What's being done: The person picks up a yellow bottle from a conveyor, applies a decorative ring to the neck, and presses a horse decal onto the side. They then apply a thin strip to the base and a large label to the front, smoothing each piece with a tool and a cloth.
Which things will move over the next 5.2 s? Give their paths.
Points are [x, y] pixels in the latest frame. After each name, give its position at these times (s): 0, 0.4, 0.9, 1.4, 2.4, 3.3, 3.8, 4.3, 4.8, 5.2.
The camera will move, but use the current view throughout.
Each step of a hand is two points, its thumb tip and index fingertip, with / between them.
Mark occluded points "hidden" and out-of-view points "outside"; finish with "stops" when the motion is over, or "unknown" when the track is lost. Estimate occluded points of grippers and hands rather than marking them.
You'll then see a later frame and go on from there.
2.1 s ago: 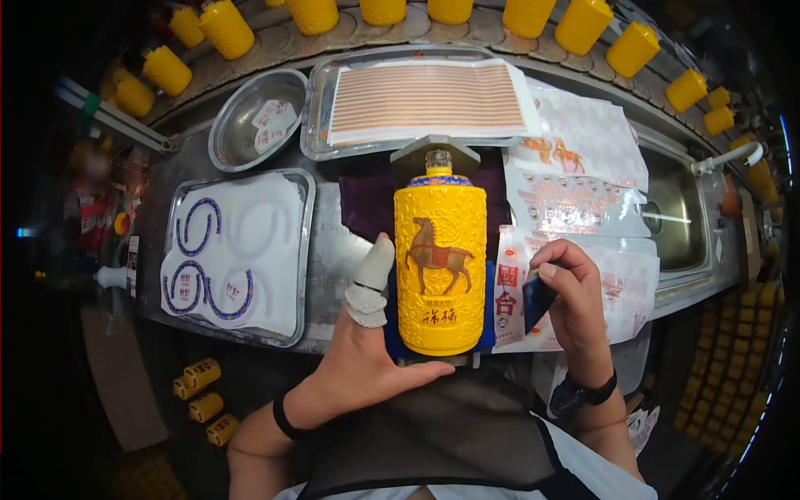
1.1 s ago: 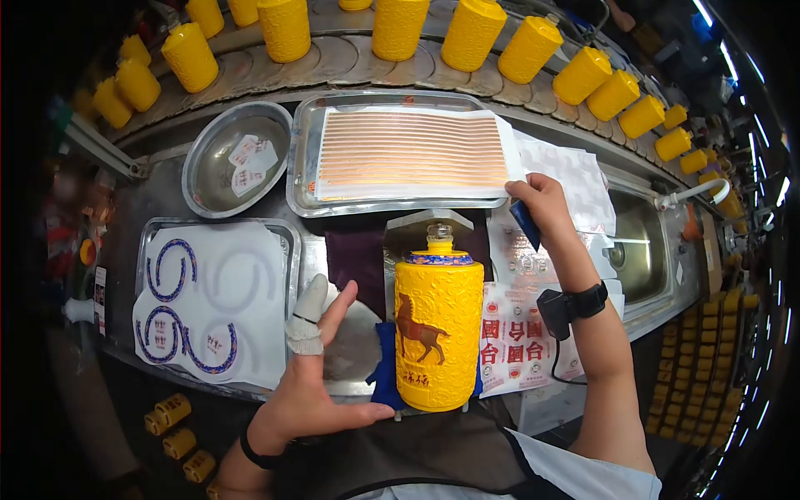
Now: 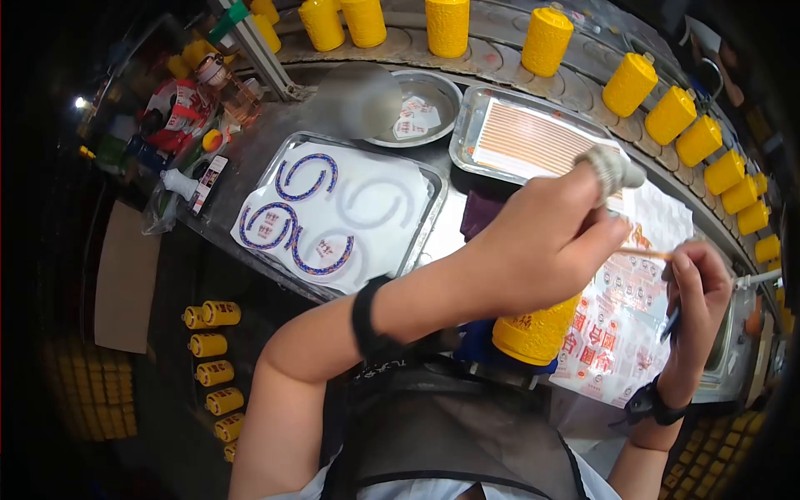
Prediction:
yellow embossed bottle with horse decal: [540, 312] [540, 312] [540, 312] [540, 312] [540, 312] [540, 312] [540, 312] [547, 286] stops
dark blue scraper card: [671, 325] [632, 399] [610, 414] [574, 430] hidden [571, 410] stops
thin gold decal strip: [631, 251] [577, 374] [585, 366] [536, 382] [544, 363] [542, 361] [536, 361] [538, 361] [552, 360] [541, 362]
left hand: [625, 239]/[613, 200] [536, 391]/[558, 333] [529, 406]/[570, 359] [508, 379]/[524, 331] [521, 359]/[504, 282] [496, 376]/[509, 337] [491, 375]/[516, 363] [518, 361]/[532, 354] [527, 370]/[540, 364] [514, 362]/[528, 354]
right hand: [678, 254]/[673, 266] [639, 353]/[630, 358] [625, 378]/[624, 355] [557, 391]/[558, 391] [568, 370]/[571, 374] [566, 369]/[567, 371] [560, 364]/[561, 366] [560, 366]/[561, 366] [559, 363]/[562, 364] [563, 366]/[568, 369]

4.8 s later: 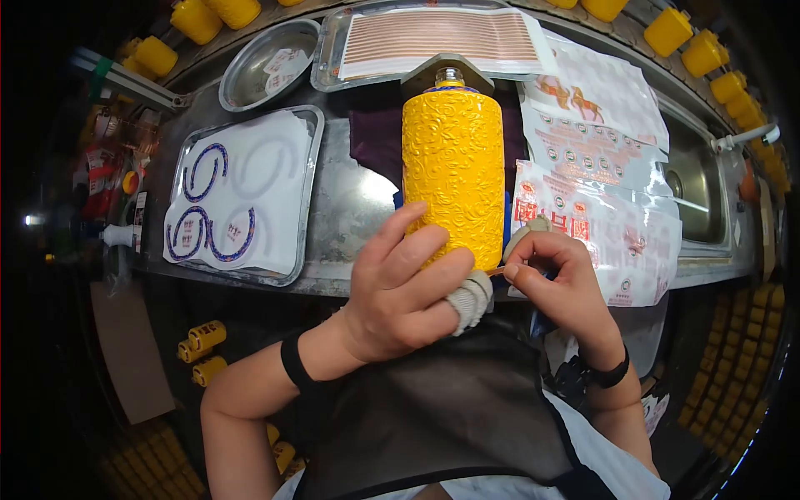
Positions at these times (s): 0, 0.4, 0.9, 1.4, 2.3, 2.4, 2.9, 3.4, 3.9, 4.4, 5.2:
dark blue scraper card: [539, 321] [539, 327] [531, 332] [538, 318] [533, 325] [535, 323] [533, 323] [532, 317] [529, 322] [524, 328] [527, 330]
thin gold decal strip: [491, 271] [476, 278] [470, 279] [467, 279] [462, 278] [463, 279] [462, 279] [490, 272] [483, 276] [455, 281] [478, 277]
left hand: [458, 293]/[465, 282] [440, 287]/[444, 272] [445, 283]/[436, 255] [471, 290]/[485, 285] [429, 285]/[419, 252] [430, 289]/[434, 272] [429, 287]/[433, 268] [461, 289]/[469, 278] [451, 291]/[460, 285] [420, 281]/[408, 249] [451, 289]/[446, 265]
right hand: [508, 273]/[513, 273] [512, 275]/[521, 278] [501, 288]/[513, 281] [506, 275]/[517, 270] [503, 281]/[513, 274] [506, 279]/[516, 272] [503, 279]/[512, 274] [503, 273]/[513, 269] [502, 276]/[514, 272] [492, 280]/[507, 276] [501, 278]/[514, 249]

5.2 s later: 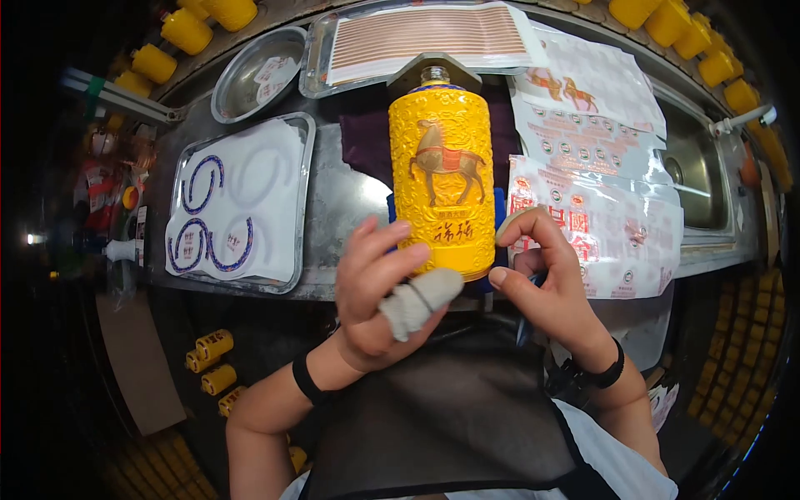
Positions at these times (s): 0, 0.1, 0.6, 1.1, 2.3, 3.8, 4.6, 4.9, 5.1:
dark blue scraper card: [524, 329] [518, 334] [501, 299] [503, 292] hidden hidden [611, 271] [604, 257] [607, 264]
thin gold decal strip: [471, 278] [458, 281] [447, 280] [443, 280] hidden [442, 283] stops
left hand: [445, 290]/[437, 267] [437, 283]/[420, 244] [405, 288]/[384, 249] [415, 289]/[406, 258] [446, 295]/[471, 284] [442, 281]/[413, 207] [428, 286]/[393, 206] [428, 285]/[383, 199] [424, 283]/[381, 200]
right hand: [495, 277]/[507, 247] [493, 284]/[505, 248] [456, 294]/[482, 253] [467, 284]/[483, 250] [499, 276]/[498, 248] [501, 317]/[491, 305] [603, 223]/[606, 204] [584, 213]/[589, 191] [584, 221]/[585, 193]

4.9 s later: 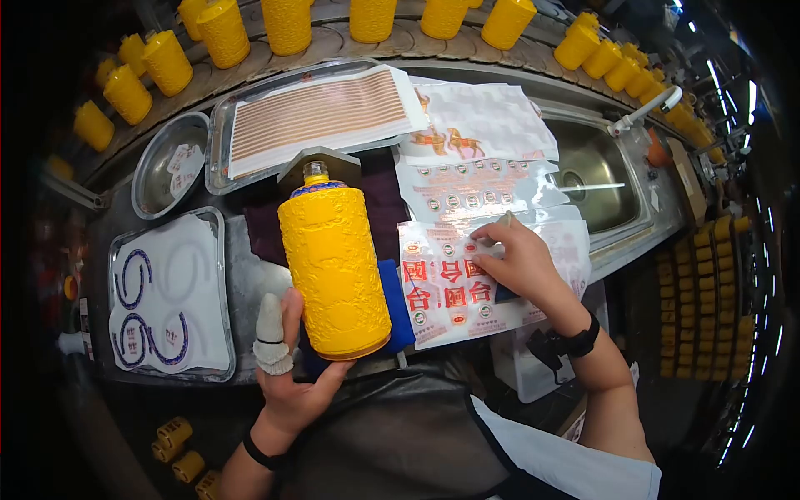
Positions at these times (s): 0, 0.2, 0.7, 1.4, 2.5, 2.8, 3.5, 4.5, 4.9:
dark blue scraper card: [505, 292] [508, 298] [506, 303] [534, 273] [590, 209] [541, 294] [382, 250] [416, 316] [387, 269]
thin gold decal strip: [354, 355] [354, 355] [353, 355] [353, 356] [352, 356] [349, 357] [344, 355] [342, 352] [337, 350]
red Chinese-character label decal: [478, 278] [478, 278] [477, 278] [492, 255] [570, 177] [447, 240] [324, 252] [333, 261] [330, 258]
left hand: [342, 358]/[285, 298] [339, 357]/[285, 298] [334, 356]/[289, 298] [333, 357]/[291, 298] [353, 357]/[271, 275] [355, 355]/[285, 274] [330, 281]/[274, 221] [322, 294]/[273, 226] [328, 296]/[275, 226]
right hand: [477, 259]/[479, 237] [478, 267]/[475, 240] [482, 271]/[474, 254] [508, 232]/[510, 229] [582, 160]/[584, 164] [487, 223]/[495, 216] [324, 192]/[334, 187] [361, 272]/[374, 225] [349, 280]/[329, 213]

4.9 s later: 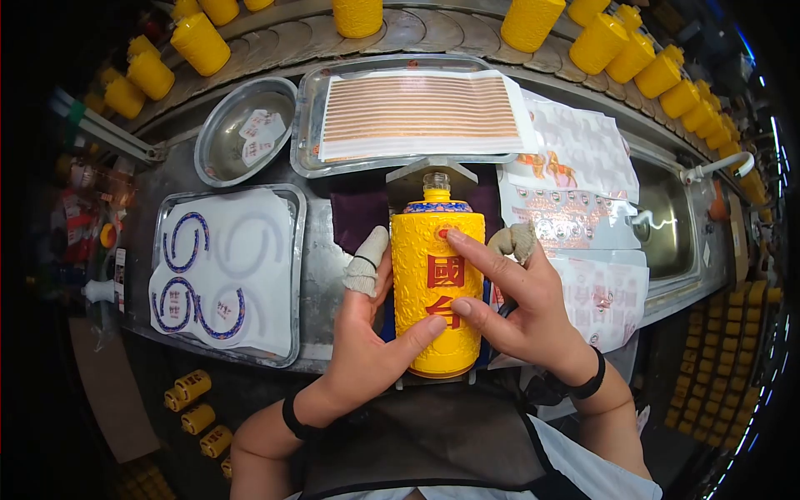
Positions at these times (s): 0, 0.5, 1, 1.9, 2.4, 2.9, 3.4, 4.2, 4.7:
dark blue scraper card: [506, 309] [508, 304] hidden hidden hidden hidden hidden hidden [502, 326]
right hand: [462, 309]/[458, 240] [465, 304]/[462, 232] [457, 242]/[473, 216] [450, 239]/[471, 217] [455, 232]/[471, 213] [456, 233]/[470, 213] [455, 234]/[469, 215] [455, 235]/[469, 215] [468, 252]/[480, 217]

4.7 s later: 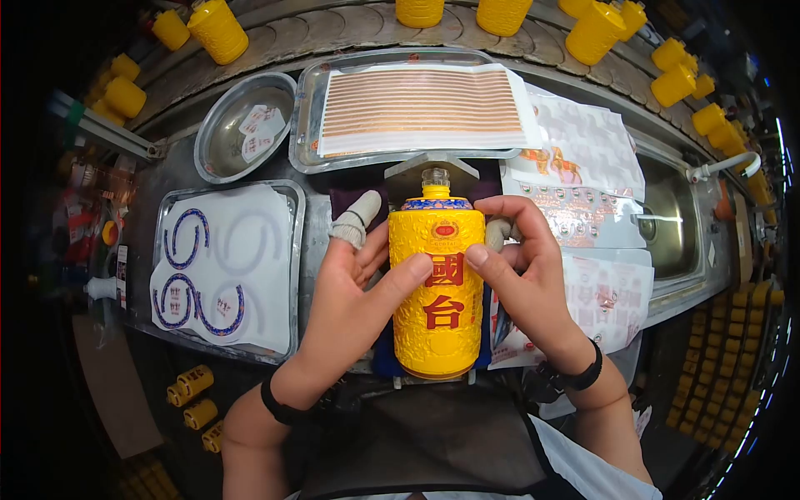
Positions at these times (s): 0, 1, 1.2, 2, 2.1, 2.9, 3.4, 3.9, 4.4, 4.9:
dark blue scraper card: [501, 327] hidden hidden hidden hidden [508, 361] [492, 364] [493, 365] [494, 361] [504, 358]
left hand: [423, 261]/[376, 203] [446, 251]/[390, 195] [445, 252]/[389, 196] [429, 278]/[375, 214] [426, 283]/[375, 221] unknown
right hand: [467, 251]/[480, 214] [459, 252]/[476, 209] [459, 253]/[476, 210] [459, 276]/[481, 209] [464, 278]/[484, 209] [474, 303]/[485, 236] [451, 312]/[485, 239] [452, 314]/[485, 240] [457, 297]/[483, 238] [475, 290]/[484, 235]

